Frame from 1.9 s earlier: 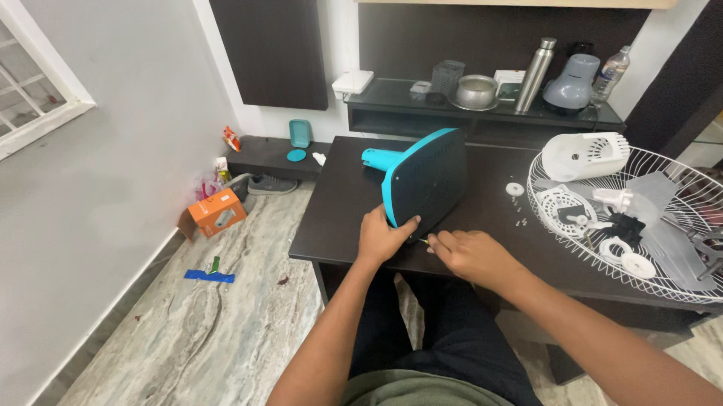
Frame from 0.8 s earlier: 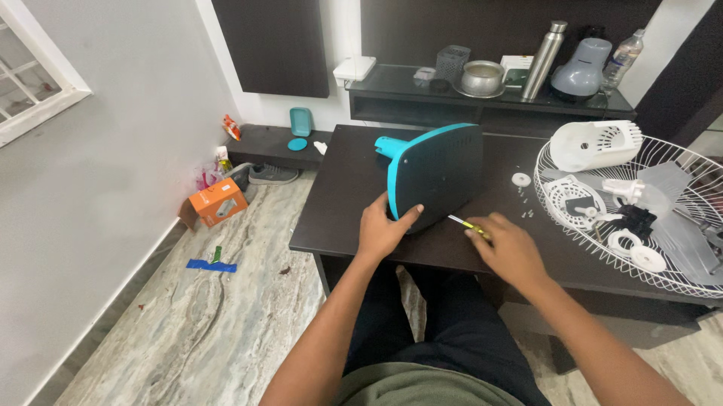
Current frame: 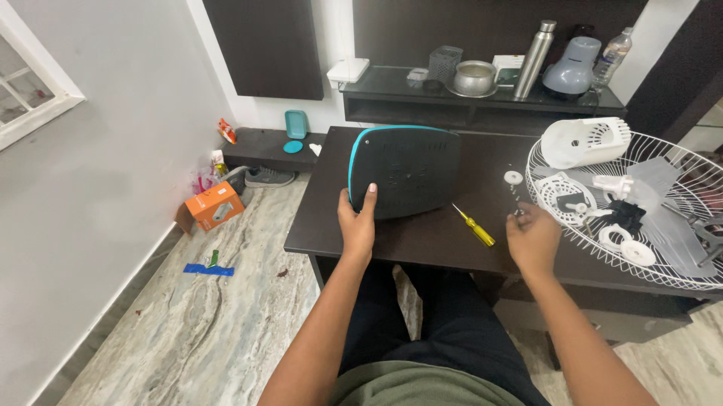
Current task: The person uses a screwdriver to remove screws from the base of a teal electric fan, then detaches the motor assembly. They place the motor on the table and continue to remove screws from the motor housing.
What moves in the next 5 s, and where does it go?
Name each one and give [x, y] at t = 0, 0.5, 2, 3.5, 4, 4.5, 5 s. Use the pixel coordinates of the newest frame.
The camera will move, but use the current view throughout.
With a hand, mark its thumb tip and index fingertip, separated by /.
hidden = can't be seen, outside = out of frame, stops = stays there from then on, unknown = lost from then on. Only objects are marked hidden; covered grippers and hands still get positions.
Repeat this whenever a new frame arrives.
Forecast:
teal fan base with black underside: [404, 170] [403, 170] [405, 172] [405, 172] [398, 166] [438, 161] [439, 156]
yellow screwdriver: [476, 227] [476, 227] [476, 227] [498, 212] [492, 209] [497, 216] [497, 216]
left hand: [373, 184]/[369, 187] [372, 185]/[367, 187] [372, 185]/[369, 190] [372, 184]/[368, 189] [364, 171]/[359, 177] [426, 169]/[398, 151] [420, 200]/[412, 186]
right hand: [511, 217]/[521, 204] [513, 215]/[518, 207] [491, 222]/[492, 213] [492, 214]/[501, 216] [472, 223]/[474, 209] [438, 223]/[437, 205] [444, 215]/[437, 202]

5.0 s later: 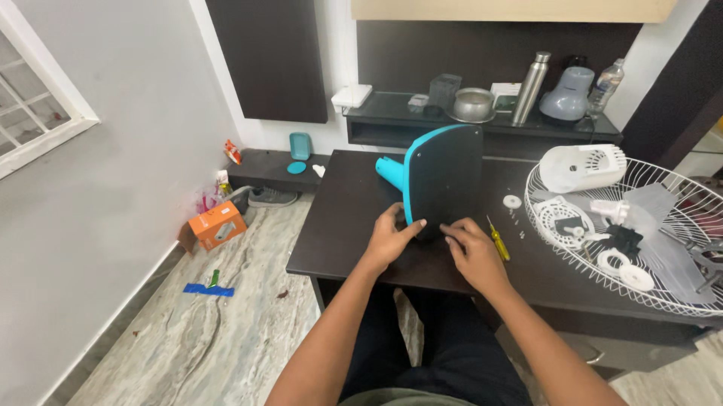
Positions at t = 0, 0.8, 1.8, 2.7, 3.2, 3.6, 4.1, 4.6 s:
teal fan base with black underside: [442, 180] [390, 169] [404, 173] stops
right hand: [447, 239]/[440, 225] [436, 233]/[432, 224] [430, 236]/[430, 230] [429, 238]/[431, 234] [431, 239]/[429, 231] [430, 239]/[431, 235] [429, 240]/[431, 237] [433, 237]/[434, 231]

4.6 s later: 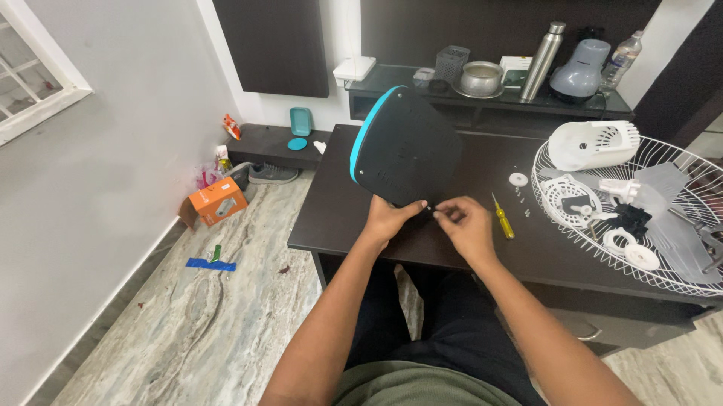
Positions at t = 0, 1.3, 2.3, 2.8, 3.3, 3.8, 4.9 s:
yellow screwdriver: [503, 219] [452, 217] [453, 217] [453, 221] stops

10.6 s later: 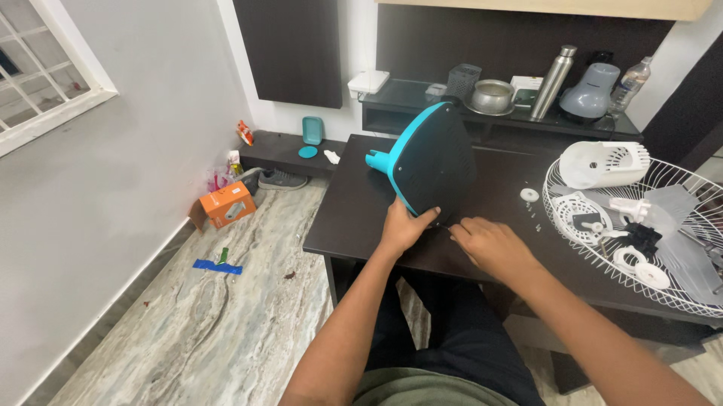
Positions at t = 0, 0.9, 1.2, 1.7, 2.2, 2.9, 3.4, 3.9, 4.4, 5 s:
teal fan base with black underside: [430, 164] [436, 165] [436, 164] [432, 166] [426, 162] [435, 170] [442, 170] [441, 170] [444, 173] [450, 170]
yellow screwdriver: [451, 229] [464, 237] [462, 236] [461, 241] [448, 230] [467, 241] [509, 216] [506, 221] [502, 218] [505, 212]
left hand: [437, 210]/[421, 191] [437, 208]/[424, 196] [437, 208]/[424, 197] [437, 209]/[425, 198] [436, 207]/[420, 192] [439, 212]/[428, 199] [442, 217]/[435, 203] [443, 217]/[432, 200] [447, 217]/[435, 201] [429, 189]/[431, 192]
right hand: [455, 241]/[457, 233] [450, 232]/[449, 230] [449, 230]/[450, 229] [450, 237]/[451, 236] [450, 243]/[452, 231] [454, 238]/[453, 235] [503, 218]/[501, 214] [500, 221]/[497, 216] [500, 219]/[496, 220] [502, 214]/[497, 222]

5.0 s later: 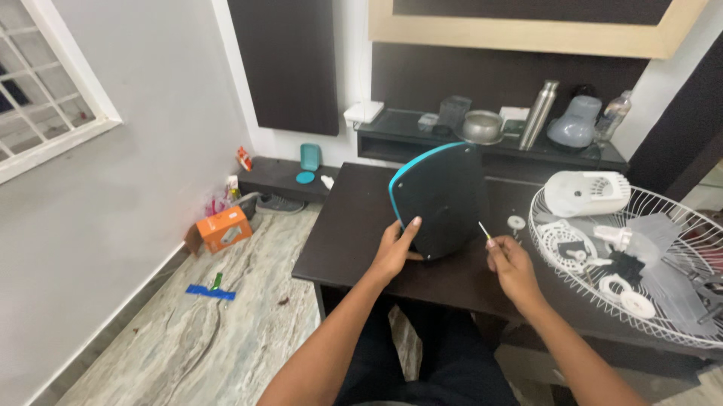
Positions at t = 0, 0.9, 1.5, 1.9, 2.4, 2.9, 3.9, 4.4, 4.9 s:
teal fan base with black underside: [437, 200] [439, 199] [440, 202] [442, 197] [441, 199] [438, 201] [436, 209] [436, 218] [435, 216]
yellow screwdriver: [493, 241] [474, 237] [448, 252] [446, 255] [443, 258] [437, 258] [454, 227] [438, 223] [417, 216]
small silver screw: [429, 257] [461, 244] [475, 220] [475, 214] [474, 214] [472, 216] hidden hidden hidden
left hand: [417, 218]/[420, 221] [406, 217]/[400, 216] [417, 234]/[413, 220] [421, 228]/[416, 219] [420, 230]/[414, 222] [416, 229]/[411, 223] [416, 228]/[390, 187] [416, 228]/[396, 191] [419, 230]/[399, 196]
right hand: [490, 243]/[486, 251] [471, 239]/[466, 241] [439, 252]/[440, 242] [437, 256]/[436, 247] [432, 258]/[432, 251] [425, 253]/[426, 252] [446, 233]/[445, 220] [430, 228]/[426, 214] [424, 233]/[416, 215]

